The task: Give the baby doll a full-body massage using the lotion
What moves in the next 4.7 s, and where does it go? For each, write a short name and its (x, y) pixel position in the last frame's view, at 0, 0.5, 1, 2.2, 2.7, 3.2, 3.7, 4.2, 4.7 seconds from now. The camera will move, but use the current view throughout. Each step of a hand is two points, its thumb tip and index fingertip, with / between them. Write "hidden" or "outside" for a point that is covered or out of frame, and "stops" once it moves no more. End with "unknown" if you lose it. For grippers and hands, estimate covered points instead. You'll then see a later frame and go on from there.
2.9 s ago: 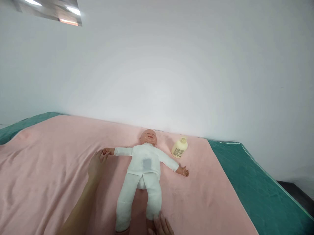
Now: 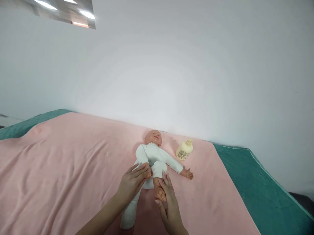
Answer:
left hand: (146, 175)/(150, 170) (114, 153)/(112, 146) (111, 154)/(111, 151) (117, 153)/(115, 148) (112, 153)/(110, 150) (142, 168)/(144, 165) (142, 172)/(146, 169) (110, 160)/(108, 155) (113, 157)/(110, 152)

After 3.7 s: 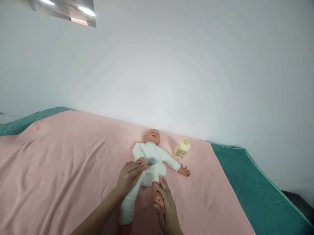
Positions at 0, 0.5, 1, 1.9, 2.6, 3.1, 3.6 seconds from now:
left hand: (141, 169)/(145, 167) (109, 157)/(108, 153) (112, 155)/(109, 150) (142, 170)/(145, 165) (113, 156)/(110, 154) (122, 152)/(121, 148) (146, 169)/(149, 164)

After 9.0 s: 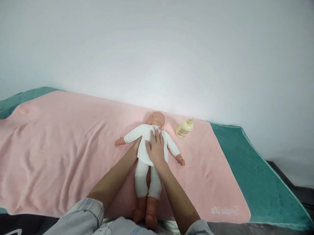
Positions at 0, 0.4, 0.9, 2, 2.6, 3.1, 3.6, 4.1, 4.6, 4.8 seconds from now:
right hand: (147, 141)/(152, 130) (160, 166)/(166, 153) (168, 169)/(173, 160) (161, 160)/(156, 157) (159, 156)/(156, 153) (158, 156)/(155, 152) (158, 152)/(154, 149) (159, 135)/(155, 137) (158, 139)/(155, 133) (157, 138)/(153, 134)

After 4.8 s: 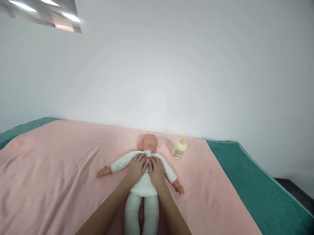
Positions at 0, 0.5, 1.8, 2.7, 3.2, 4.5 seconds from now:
left hand: (147, 161)/(149, 158) (147, 162)/(149, 155) (142, 189)/(147, 190) (139, 185)/(142, 177) (142, 180)/(145, 174) (148, 161)/(149, 157)
right hand: (151, 162)/(147, 158) (150, 162)/(148, 155) (151, 185)/(148, 193) (152, 179)/(147, 179) (150, 178)/(147, 174) (152, 159)/(148, 157)

